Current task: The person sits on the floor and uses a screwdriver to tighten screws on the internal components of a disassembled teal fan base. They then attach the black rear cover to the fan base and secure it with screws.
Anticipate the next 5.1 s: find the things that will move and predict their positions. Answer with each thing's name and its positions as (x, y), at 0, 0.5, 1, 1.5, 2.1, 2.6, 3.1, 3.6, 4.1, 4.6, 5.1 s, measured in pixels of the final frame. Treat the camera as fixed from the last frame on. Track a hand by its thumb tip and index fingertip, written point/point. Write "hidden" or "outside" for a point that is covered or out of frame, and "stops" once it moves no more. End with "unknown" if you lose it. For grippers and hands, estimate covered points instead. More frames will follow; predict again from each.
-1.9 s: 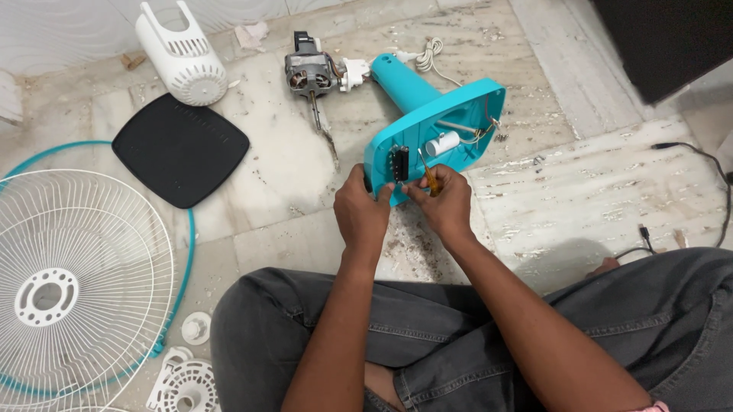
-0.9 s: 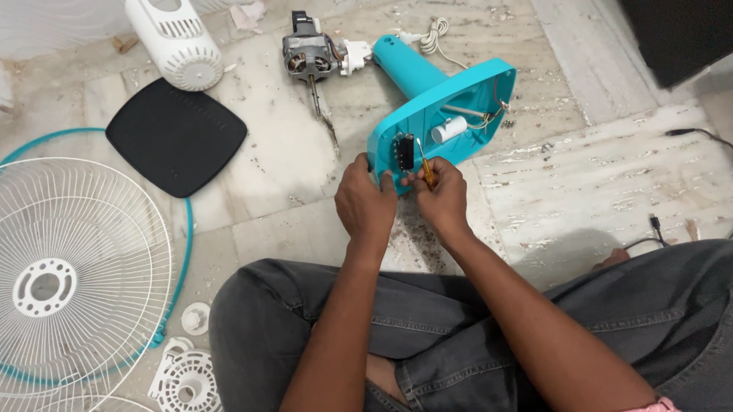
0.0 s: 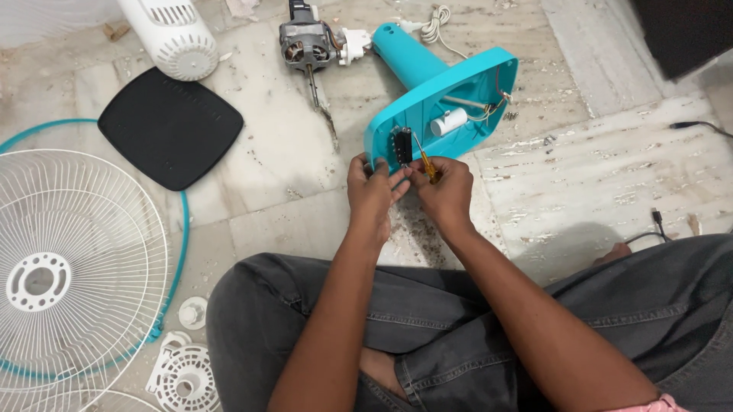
yellow-handled screwdriver: (426, 161) (430, 163) (436, 175) (422, 161) (434, 162) (435, 159) (435, 159) (438, 160) (439, 157) (435, 159) (435, 163)
right hand: (410, 170)/(414, 167) (412, 172)/(417, 166) (429, 187)/(432, 176) (411, 172)/(422, 167) (411, 169)/(411, 169) (409, 169)/(410, 168) (409, 169)/(409, 168) (408, 167)/(413, 168) (410, 166)/(416, 166) (408, 170)/(414, 169) (407, 175)/(414, 173)

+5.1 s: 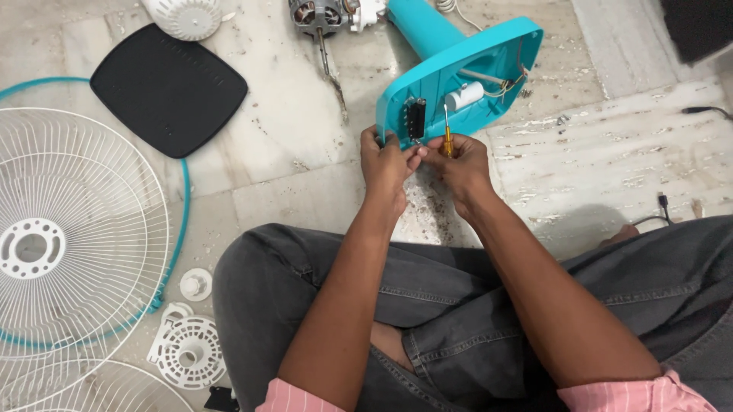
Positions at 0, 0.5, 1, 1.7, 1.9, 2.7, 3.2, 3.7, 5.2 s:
yellow-handled screwdriver: (448, 137) (458, 168) (464, 138) (438, 135) (436, 136) (464, 131) (456, 132) (457, 131) (464, 132)
right hand: (419, 149)/(426, 147) (467, 175)/(472, 162) (446, 147)/(452, 152) (424, 152)/(435, 144) (424, 150)/(437, 145) (428, 145)/(427, 140) stops

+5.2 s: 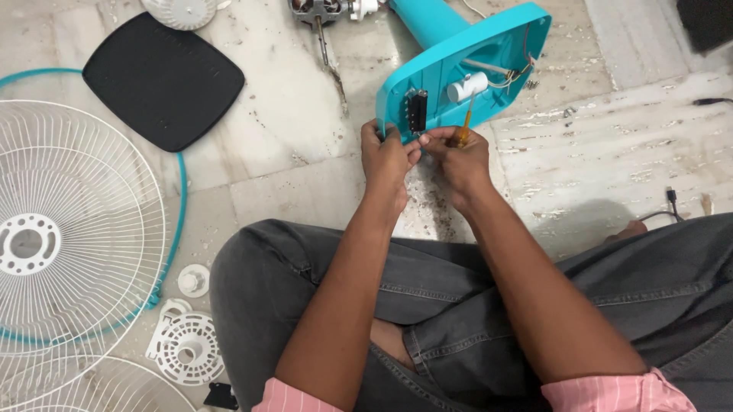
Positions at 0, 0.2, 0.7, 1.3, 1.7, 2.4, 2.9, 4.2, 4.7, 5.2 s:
yellow-handled screwdriver: (466, 126) (468, 125) (477, 127) (445, 167) (443, 164) (442, 163) (445, 163) (437, 154) stops
right hand: (424, 137)/(430, 134) (424, 137)/(427, 134) (469, 136)/(457, 145) (450, 181)/(455, 164) (444, 181)/(451, 164) (446, 175)/(452, 162) (451, 163)/(453, 156) (441, 154)/(433, 170) (432, 164)/(443, 164) (431, 163)/(439, 162)

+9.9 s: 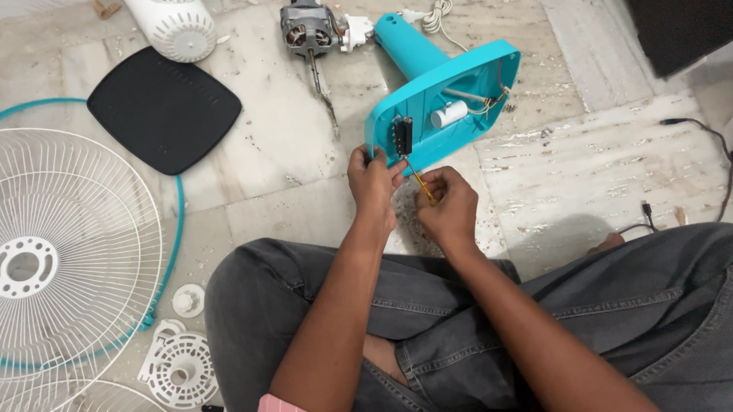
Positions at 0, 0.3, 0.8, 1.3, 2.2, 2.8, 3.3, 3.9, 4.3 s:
left hand: (378, 148)/(382, 145) (381, 149)/(383, 147) (413, 166)/(380, 145) (413, 167)/(381, 146) (405, 168)/(381, 146) (406, 167)/(383, 148) (406, 167)/(383, 147) (394, 159)/(382, 147) (385, 155)/(383, 148)
right hand: (416, 189)/(426, 181) (427, 174)/(420, 184) (425, 182)/(430, 168) (419, 204)/(428, 185) (422, 200)/(430, 197) (421, 198)/(427, 198) (428, 187)/(419, 196) (420, 193)/(431, 188) (427, 190)/(419, 194)

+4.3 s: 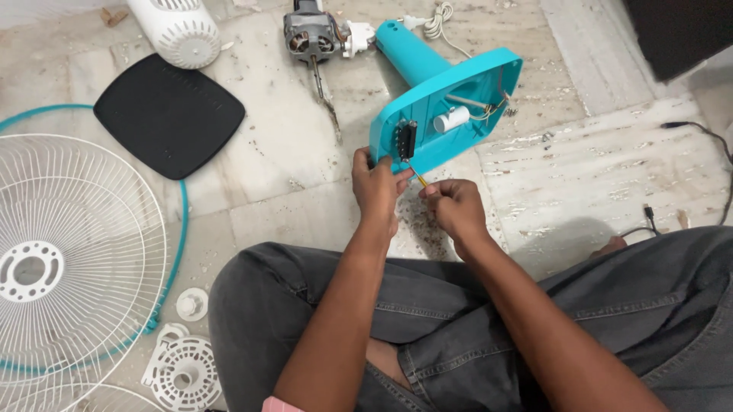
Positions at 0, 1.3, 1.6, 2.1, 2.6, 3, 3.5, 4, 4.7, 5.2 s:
yellow-handled screwdriver: (423, 182) (488, 181) (496, 195) (477, 191) (459, 194) (453, 197) (446, 200) (447, 203) (453, 197) (546, 145)
black base cover: (170, 116) (170, 116) (170, 116) (170, 116) (172, 112) (207, 128) (242, 150) (255, 153) (236, 152) (356, 182)
left hand: (387, 159)/(385, 151) (388, 145)/(365, 133) (383, 148)/(364, 135) (356, 154)/(344, 124) (256, 147)/(215, 125) (248, 142)/(217, 134) (234, 146)/(185, 148) (235, 170)/(192, 180) (151, 166)/(160, 165) (259, 166)/(239, 147)
right hand: (429, 194)/(421, 198) (468, 184)/(458, 197) (495, 156)/(481, 189) (454, 181)/(449, 177) (438, 192)/(434, 186) (432, 199)/(429, 193) (432, 204)/(431, 199) (432, 207)/(431, 202) (439, 196)/(434, 187) (492, 177)/(523, 100)

